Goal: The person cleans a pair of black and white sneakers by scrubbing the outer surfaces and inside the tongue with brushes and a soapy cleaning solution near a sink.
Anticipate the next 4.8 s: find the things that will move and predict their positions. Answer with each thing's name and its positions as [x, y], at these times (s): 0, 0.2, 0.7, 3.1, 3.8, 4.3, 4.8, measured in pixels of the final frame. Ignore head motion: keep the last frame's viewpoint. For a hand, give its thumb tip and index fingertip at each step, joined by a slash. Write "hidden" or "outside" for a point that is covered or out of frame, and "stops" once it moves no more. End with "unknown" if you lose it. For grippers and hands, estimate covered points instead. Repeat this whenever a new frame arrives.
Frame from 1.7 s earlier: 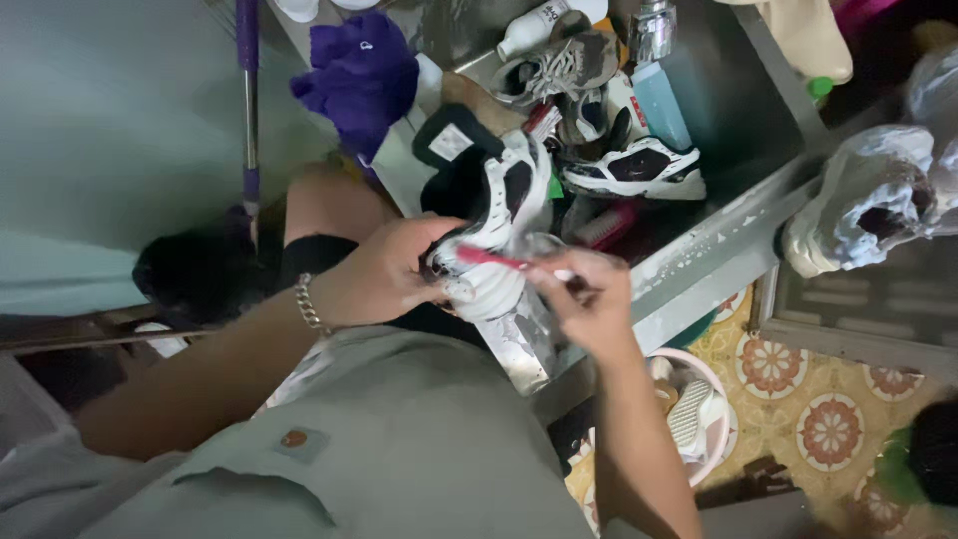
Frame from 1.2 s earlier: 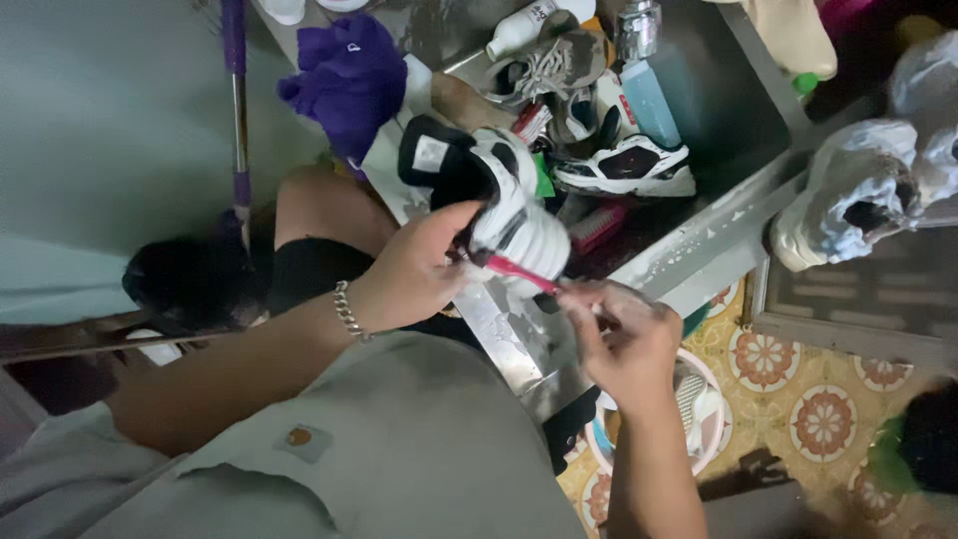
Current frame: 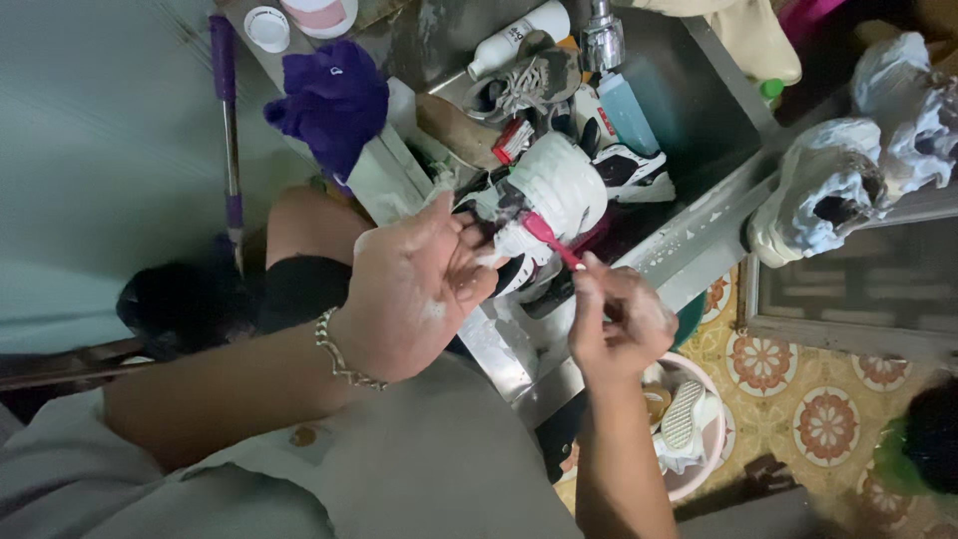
black and white sneaker: [539, 210] [537, 207] [471, 189] [466, 260] [437, 253] [426, 229] [437, 243]
pink toothbrush: [558, 247] [565, 249] [516, 249] hidden hidden hidden hidden
left hand: [451, 198]/[448, 237] [442, 193]/[445, 230] [408, 163]/[415, 186] [373, 317]/[396, 314] [429, 276]/[441, 255] [480, 291]/[472, 265] [478, 294]/[470, 277]
right hand: [571, 273]/[569, 285] [583, 276]/[577, 288] [525, 260]/[530, 267] unknown

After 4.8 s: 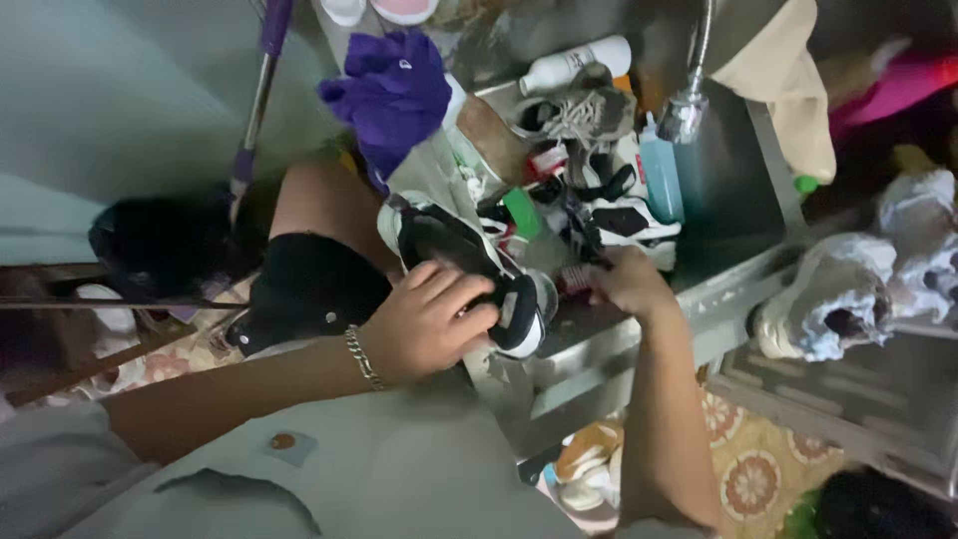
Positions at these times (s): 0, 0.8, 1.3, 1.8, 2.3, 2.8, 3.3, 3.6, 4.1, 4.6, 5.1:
black and white sneaker: [464, 274] [472, 267] [471, 268] [471, 264] [467, 268] [462, 256] [447, 278] [451, 273] [449, 265] [443, 258] [450, 256]
black scrub brush: [581, 237] outside outside outside outside [513, 254] [482, 303] [475, 291] [479, 288] [451, 261] [457, 275]
left hand: [497, 339]/[488, 314] [470, 328]/[517, 328] [470, 330]/[513, 332] [469, 330]/[511, 331] [469, 332]/[516, 328] [477, 334]/[515, 325] [469, 356]/[462, 355] [407, 305]/[414, 196] [414, 284]/[418, 200] [419, 276]/[427, 199] [417, 267]/[429, 196]
right hand: [588, 272]/[587, 277] outside outside outside outside [555, 299]/[541, 305] [526, 354]/[509, 333] [513, 330]/[482, 290] [510, 343]/[521, 333] [490, 328]/[486, 317] [497, 318]/[459, 269]

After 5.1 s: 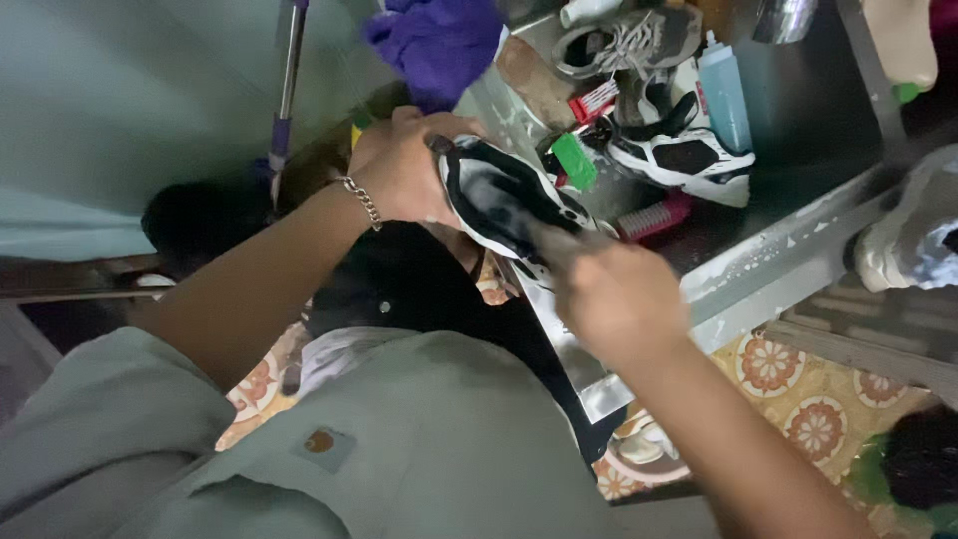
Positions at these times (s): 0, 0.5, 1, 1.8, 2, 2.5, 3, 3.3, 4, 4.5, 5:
black and white sneaker: [516, 210] [502, 197] [510, 196] [520, 204] [507, 198] [502, 197] [518, 211] [552, 199] [509, 221] [560, 142] [597, 126]
black scrub brush: [531, 228] [513, 204] [524, 212] [540, 236] [523, 206] [512, 217] [551, 245] [585, 218] [598, 294] [653, 263] [705, 233]
left hand: [482, 224]/[491, 146] [493, 217]/[498, 142] [493, 214]/[494, 134] [497, 213]/[490, 127] [500, 209]/[491, 122] [500, 210]/[486, 119] [501, 211]/[480, 120] [501, 239]/[477, 144] [458, 185]/[530, 193] [493, 123]/[561, 129] [570, 87]/[563, 93]
right hand: [579, 270]/[532, 221] [568, 261]/[543, 234] [559, 262]/[563, 258] [571, 266]/[572, 275] [561, 266]/[566, 256] [549, 245]/[544, 248] [568, 270]/[561, 267] [621, 272]/[621, 276] [646, 343]/[628, 327] [596, 241]/[602, 242] [731, 296]/[720, 260]

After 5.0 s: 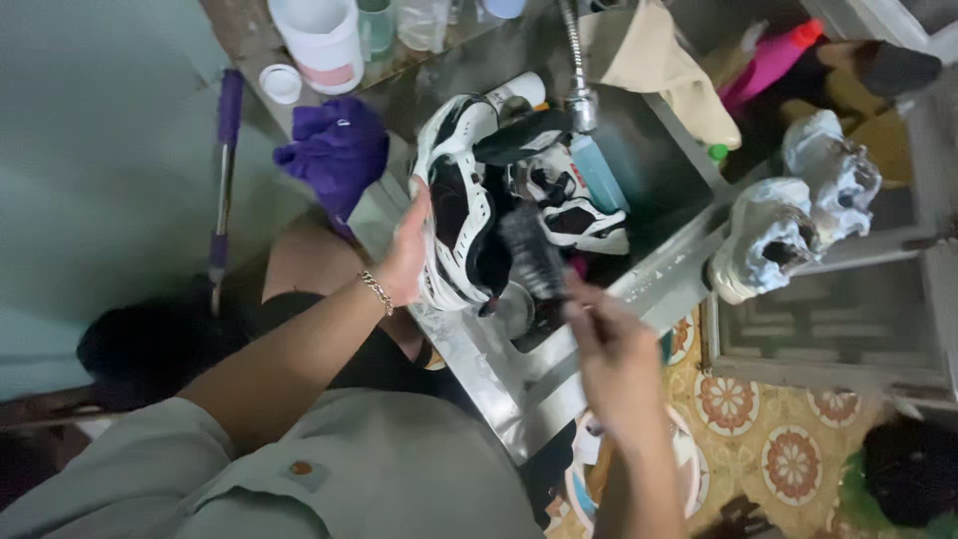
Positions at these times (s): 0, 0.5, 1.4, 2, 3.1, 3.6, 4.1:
black and white sneaker: [461, 202] [485, 205] [497, 174] [498, 193] [510, 232] [512, 227] [505, 235]
black scrub brush: [542, 266] [511, 261] [519, 247] [517, 271] [538, 290] [549, 257] [511, 281]
left hand: [424, 177]/[436, 183] [444, 187]/[453, 182] [472, 174]/[464, 159] [469, 162]/[466, 172] [492, 205]/[492, 212] [508, 196]/[506, 200] [483, 196]/[495, 200]
right hand: [570, 311]/[560, 286] [517, 267]/[506, 263] [527, 267]/[517, 275] [525, 283]/[523, 287] [550, 310]/[554, 320] [558, 295]/[559, 289] [566, 302]/[543, 311]

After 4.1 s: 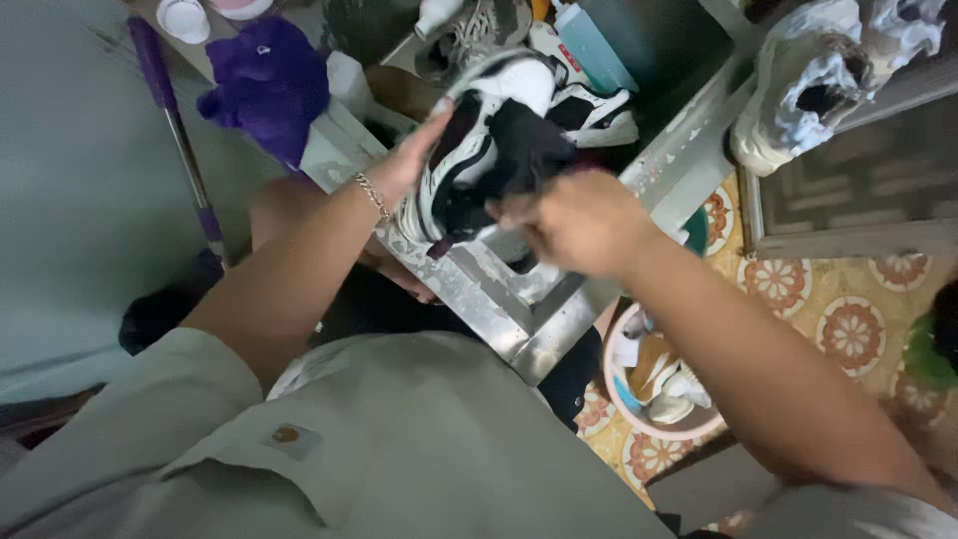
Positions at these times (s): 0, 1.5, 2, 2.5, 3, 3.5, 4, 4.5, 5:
black and white sneaker: [482, 150] [482, 184] [476, 155] [539, 189] [484, 224] [464, 248] [453, 261] [449, 260] [438, 257]
black scrub brush: [491, 202] [494, 190] [518, 192] [527, 299] [498, 263] [479, 264] [468, 267] [439, 262] [456, 263]
left hand: [443, 109]/[466, 111] [465, 134]/[487, 143] [440, 128]/[457, 160] [511, 176]/[488, 166] [466, 191]/[475, 193] [412, 336]/[445, 212] [409, 291]/[411, 221] [415, 290]/[422, 219] [410, 286]/[420, 223]
right hand: [556, 213]/[533, 228] [520, 179]/[511, 190] [538, 214]/[534, 200] [540, 273]/[534, 286] [510, 276]/[510, 273] [517, 265]/[503, 271] [509, 279]/[492, 275] [499, 286]/[456, 259] [511, 290]/[467, 259]

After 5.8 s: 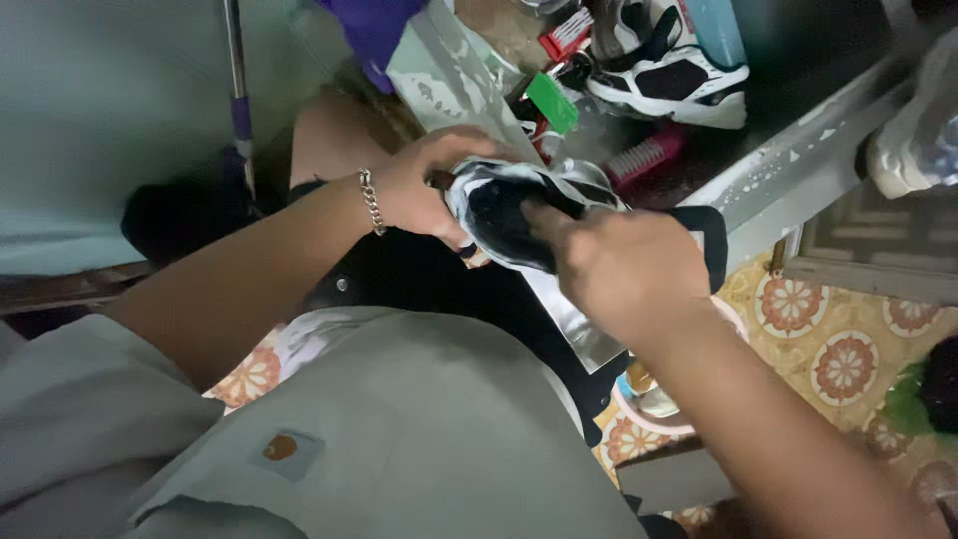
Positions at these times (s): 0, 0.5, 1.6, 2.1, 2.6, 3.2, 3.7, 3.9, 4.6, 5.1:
black and white sneaker: [539, 214] [545, 216] [555, 214] [578, 197] [534, 180] [532, 176] [556, 183] [548, 184] [532, 180] [520, 196]
black scrub brush: [521, 214] [556, 231] [604, 238] [690, 254] [702, 66] [654, 162] [654, 137] [590, 174] [727, 169] [619, 242]
left hand: [497, 234]/[538, 178] [505, 235]/[525, 185] [493, 252]/[500, 153] [512, 274]/[501, 246] [511, 244]/[509, 245] [538, 167]/[525, 174] [511, 96]/[540, 85] [486, 94]/[533, 104] [571, 251]/[568, 252] [565, 281]/[534, 280]
right hand: [578, 250]/[558, 241] [584, 244]/[576, 246] [650, 278]/[634, 264] [679, 303]/[693, 276] [655, 114]/[653, 101] [652, 213]/[666, 179] [646, 183]/[636, 188] [604, 203]/[602, 206] [715, 223]/[705, 219] [638, 271]/[634, 271]

